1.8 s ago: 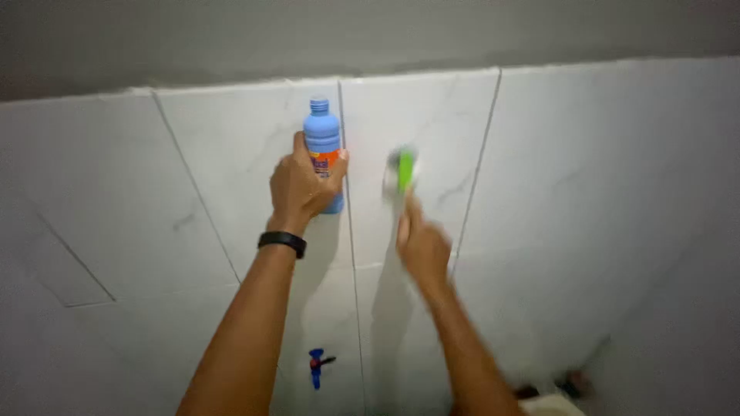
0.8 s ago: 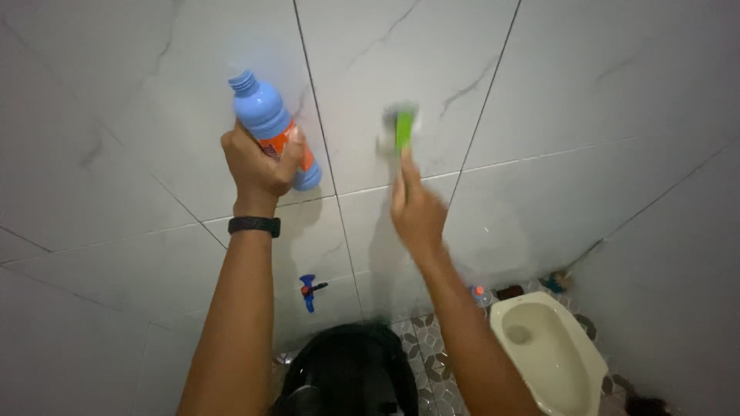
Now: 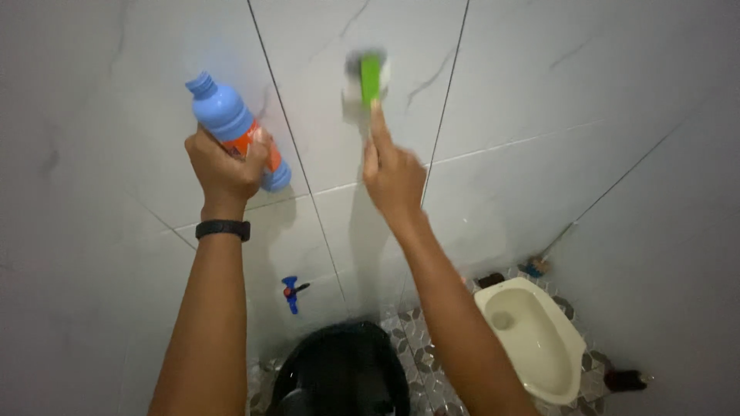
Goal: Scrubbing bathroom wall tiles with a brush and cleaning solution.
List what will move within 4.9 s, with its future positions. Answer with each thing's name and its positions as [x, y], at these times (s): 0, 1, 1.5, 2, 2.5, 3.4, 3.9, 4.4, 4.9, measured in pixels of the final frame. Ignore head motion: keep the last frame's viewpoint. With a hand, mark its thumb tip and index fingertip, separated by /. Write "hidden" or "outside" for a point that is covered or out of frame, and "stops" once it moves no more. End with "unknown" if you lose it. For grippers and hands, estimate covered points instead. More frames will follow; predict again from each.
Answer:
blue cleaner bottle with orange label: [239, 132] [247, 136] [257, 135] [251, 140] [253, 134] [274, 94] [289, 171] [283, 180] [277, 180]
green scrub brush: [371, 92] [379, 181] [382, 143] outside outside outside [394, 130] [395, 211] [393, 203]
left hand: [263, 131]/[255, 129] [269, 130]/[254, 129] [276, 133]/[259, 135] [270, 134]/[253, 124] [276, 127]/[253, 112] [302, 91]/[263, 77] [313, 169]/[284, 153] [305, 179]/[284, 164] [298, 179]/[278, 172]
right hand: [372, 145]/[380, 100] [378, 214]/[387, 186] [379, 183]/[389, 150] [386, 67]/[393, 15] [387, 30]/outside [399, 45]/outside [393, 171]/[401, 138] [396, 239]/[401, 215] [395, 231]/[400, 203]

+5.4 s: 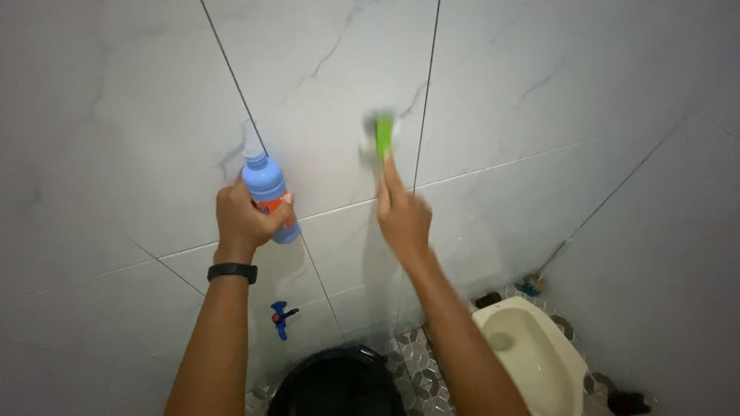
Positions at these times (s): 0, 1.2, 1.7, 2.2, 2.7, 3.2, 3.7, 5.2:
blue cleaner bottle with orange label: [271, 198] [279, 199] [276, 190] [276, 190] [270, 188] [272, 197] [274, 217] [282, 215]
green scrub brush: [384, 144] [394, 36] outside [403, 128] [400, 137] [373, 49] [382, 117] [408, 115]
left hand: [293, 195]/[272, 183] [298, 195]/[277, 176] [299, 192]/[276, 176] [301, 191]/[277, 173] [293, 185]/[272, 173] [295, 189]/[269, 180] [294, 212]/[266, 198] [301, 209]/[284, 199]
right hand: [384, 187]/[393, 153] [391, 91]/[402, 47] [398, 45]/outside [403, 167]/[412, 136] [399, 176]/[407, 142] [375, 108]/[385, 59] [381, 160]/[390, 122] [405, 162]/[416, 129]

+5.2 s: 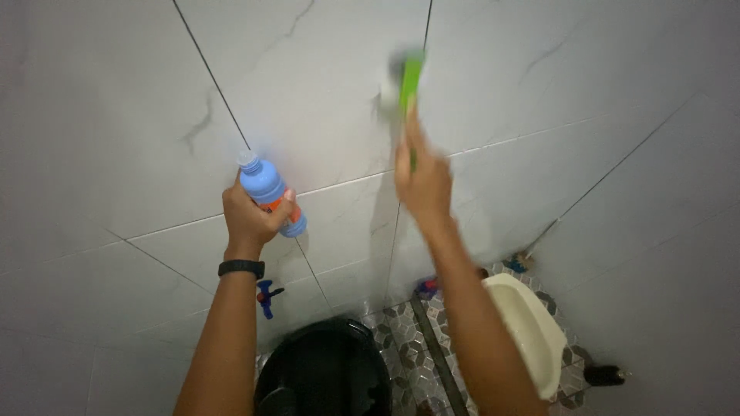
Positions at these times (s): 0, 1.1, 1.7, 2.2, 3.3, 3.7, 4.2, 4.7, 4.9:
blue cleaner bottle with orange label: [273, 198] [282, 196] [285, 200] [285, 200] [268, 97] outside outside outside outside
green scrub brush: [409, 92] [399, 84] [385, 108] [391, 189] [403, 118] outside outside outside outside
left hand: [293, 191]/[275, 180] [303, 191]/[282, 170] [309, 199]/[285, 178] [308, 197]/[287, 177] [301, 99]/[254, 56] outside outside outside outside
right hand: [404, 144]/[417, 107] [396, 136]/[374, 144] [391, 148]/[381, 177] [395, 211]/[392, 236] [409, 149]/[410, 189] outside/[395, 59] [385, 1]/outside outside outside

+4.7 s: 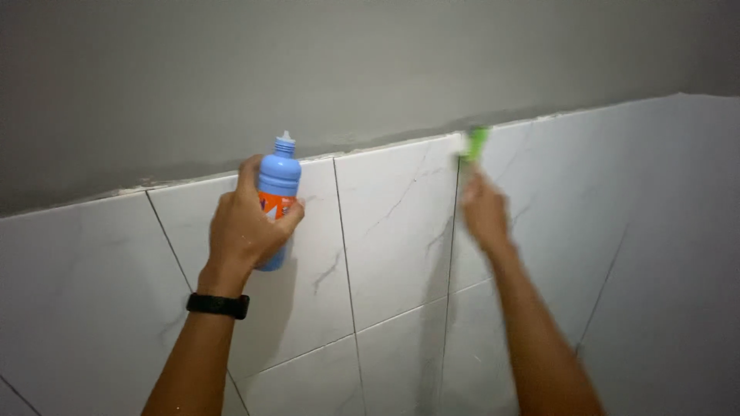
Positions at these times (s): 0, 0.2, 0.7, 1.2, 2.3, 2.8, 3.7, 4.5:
blue cleaner bottle with orange label: [275, 203] [284, 216] [280, 241] [264, 233] [270, 229] [260, 225] [259, 227] [264, 233]
green scrub brush: [474, 153] [426, 168] [475, 182] [390, 192] [392, 182] [501, 151] [397, 195] [350, 220]
left hand: [300, 206]/[262, 163] [307, 215]/[272, 166] [298, 239]/[266, 187] [288, 237]/[256, 189] [293, 227]/[266, 185] [285, 223]/[267, 209] [287, 224]/[267, 218] [288, 225]/[270, 220]
right hand: [467, 191]/[469, 169] [434, 211]/[437, 190] [472, 215]/[475, 200] [404, 242]/[405, 219] [398, 241]/[401, 211] [487, 191]/[489, 175] [400, 242]/[398, 230] [363, 255]/[364, 236]

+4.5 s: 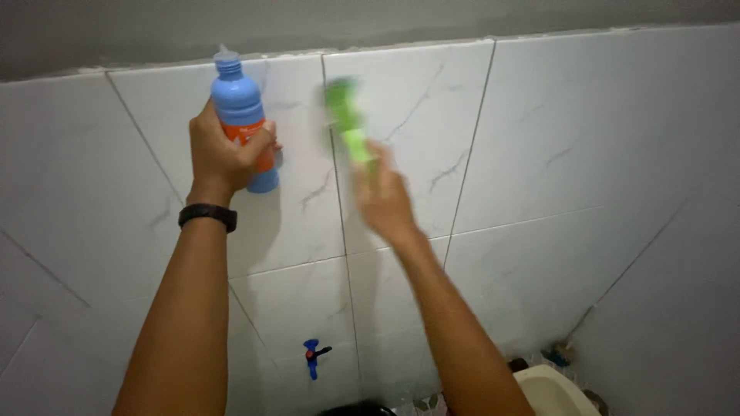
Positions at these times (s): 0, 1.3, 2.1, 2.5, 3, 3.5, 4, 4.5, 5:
blue cleaner bottle with orange label: [245, 127] [246, 126] [248, 130] [237, 128] [241, 128] [248, 129] [273, 150] [277, 185] [271, 180]
green scrub brush: [350, 125] [359, 137] [349, 161] [434, 146] [495, 137] [384, 172] [336, 197] [418, 194] [489, 185]
left hand: [271, 121]/[252, 113] [272, 123]/[256, 113] [274, 128]/[259, 116] [264, 124]/[249, 112] [268, 124]/[252, 113] [275, 131]/[258, 120] [294, 139]/[275, 132] [300, 180]/[282, 167] [295, 179]/[276, 168]
right hand: [361, 165]/[366, 145] [370, 166]/[369, 188] [360, 195]/[356, 219] [449, 174]/[440, 201] [488, 169]/[471, 191] [394, 208]/[391, 225] [354, 228]/[357, 250] [429, 239]/[429, 234] [486, 219]/[471, 247]

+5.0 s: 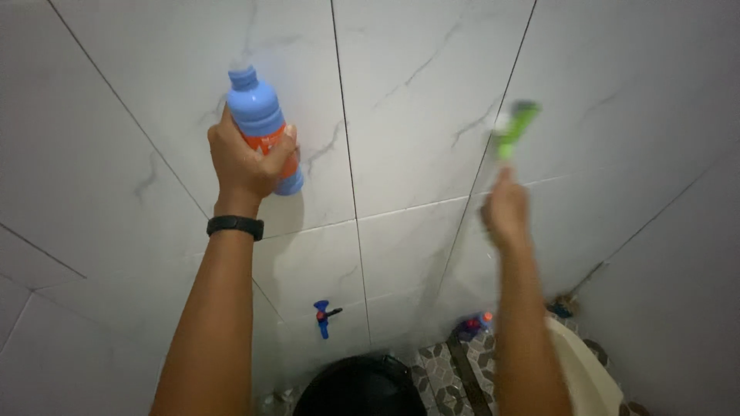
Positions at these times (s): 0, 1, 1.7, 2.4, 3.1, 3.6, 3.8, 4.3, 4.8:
blue cleaner bottle with orange label: [265, 131] [285, 192] [296, 187] [292, 189] [293, 188] [292, 188] [293, 185] [298, 191] [297, 184]
green scrub brush: [512, 136] [378, 175] [418, 190] [433, 200] [373, 218] [375, 263] [368, 159] [375, 233] [378, 253]
left hand: [292, 129]/[270, 116] [309, 188]/[293, 182] [316, 187]/[298, 175] [316, 184]/[294, 169] [317, 183]/[298, 169] stops
right hand: [506, 175]/[487, 206] [386, 208]/[393, 227] [423, 228]/[420, 221] [426, 239]/[429, 228] [375, 240]/[374, 268] [380, 280]/[377, 305] [373, 198]/[363, 216] [376, 260]/[373, 284] [382, 272]/[382, 301]

